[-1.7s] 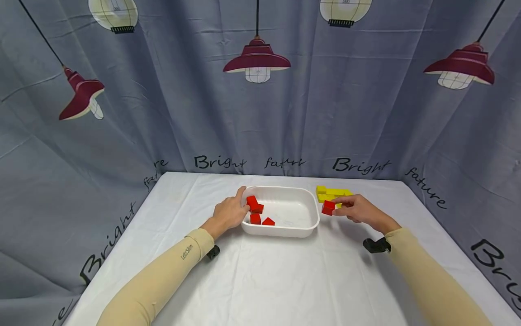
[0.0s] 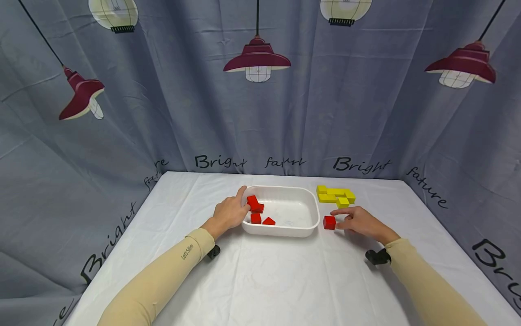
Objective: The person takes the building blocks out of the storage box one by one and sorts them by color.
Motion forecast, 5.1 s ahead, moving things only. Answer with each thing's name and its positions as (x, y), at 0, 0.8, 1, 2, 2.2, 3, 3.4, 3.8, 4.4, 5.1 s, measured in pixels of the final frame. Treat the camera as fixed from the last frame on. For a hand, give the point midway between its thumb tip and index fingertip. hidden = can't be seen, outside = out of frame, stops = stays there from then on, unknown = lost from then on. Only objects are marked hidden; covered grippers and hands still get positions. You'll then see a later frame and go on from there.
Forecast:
right hand: (339, 221) (335, 217) (335, 213) (311, 197) (304, 195) (280, 194) (273, 196) (269, 197) (263, 200) (261, 205)

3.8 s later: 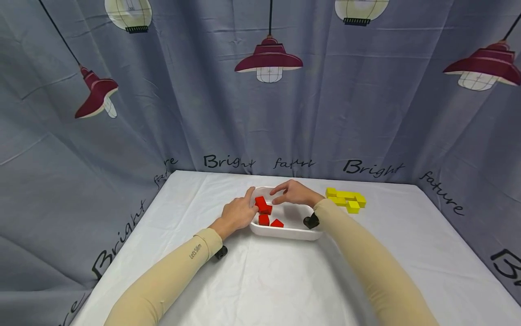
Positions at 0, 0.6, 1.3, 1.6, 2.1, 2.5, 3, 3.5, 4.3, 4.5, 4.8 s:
red rectangular block: (261, 203) (261, 203) (262, 203) (262, 204) (263, 203) (267, 205) (273, 202) (280, 200) (306, 198) (311, 199) (319, 200)
right hand: (278, 199) (272, 201) (270, 206) (271, 206) (276, 206) (280, 207) (286, 205) (292, 199) (319, 200) (324, 201) (332, 203)

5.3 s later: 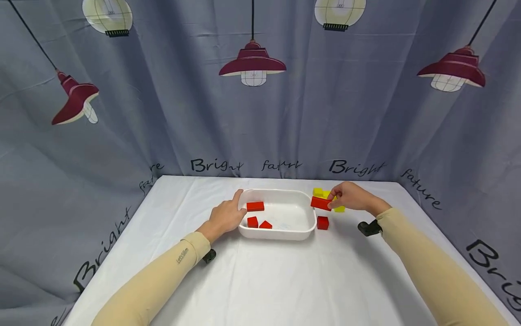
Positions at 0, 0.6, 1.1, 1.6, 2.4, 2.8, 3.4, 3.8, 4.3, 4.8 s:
red rectangular block: (321, 204) (337, 212) (342, 221) (343, 223) (339, 225) stops
right hand: (335, 205) (351, 214) (356, 223) (356, 223) (348, 217) (341, 210) (323, 201) (310, 197) (294, 194) (282, 194)

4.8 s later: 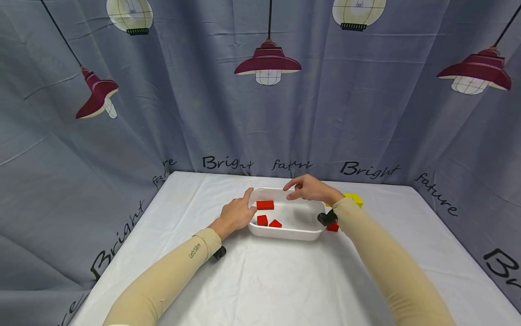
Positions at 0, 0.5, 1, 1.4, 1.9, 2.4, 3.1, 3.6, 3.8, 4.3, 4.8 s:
red rectangular block: (265, 205) (265, 205) (265, 205) (265, 205) (265, 206) (267, 207) (277, 204) (292, 203) (298, 203) (319, 205) (338, 207)
right hand: (292, 194) (283, 198) (278, 203) (277, 205) (278, 208) (280, 210) (290, 205) (306, 203) (313, 203) (333, 205) (351, 208)

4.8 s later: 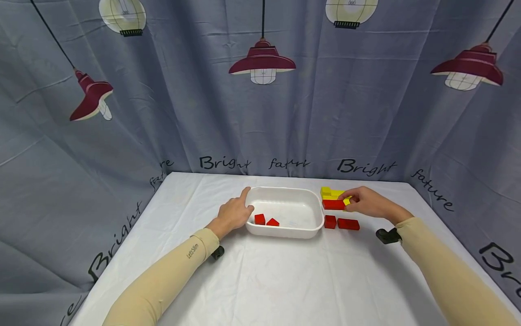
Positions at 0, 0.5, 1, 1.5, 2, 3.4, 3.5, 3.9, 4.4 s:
red rectangular block: (334, 205) (350, 210) (363, 220) (372, 227) stops
right hand: (348, 205) (364, 211) (378, 221) (387, 226) (385, 226) (340, 206) (336, 205) (321, 203) (303, 202)

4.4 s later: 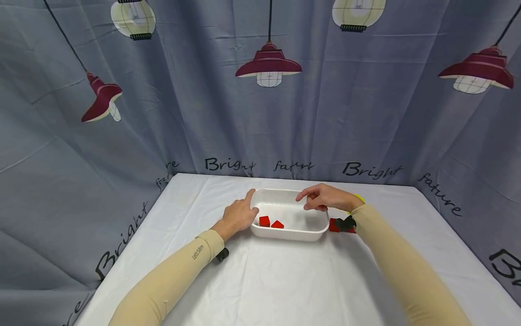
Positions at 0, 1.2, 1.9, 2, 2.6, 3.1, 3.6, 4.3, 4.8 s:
red cube block: (278, 225) (278, 225) (278, 225) (276, 224) (274, 222) (278, 218) (289, 211) (310, 212) (329, 219)
right hand: (307, 205) (286, 219) (287, 224) (286, 224) (285, 220) (288, 216) (298, 208) (320, 208) (339, 215)

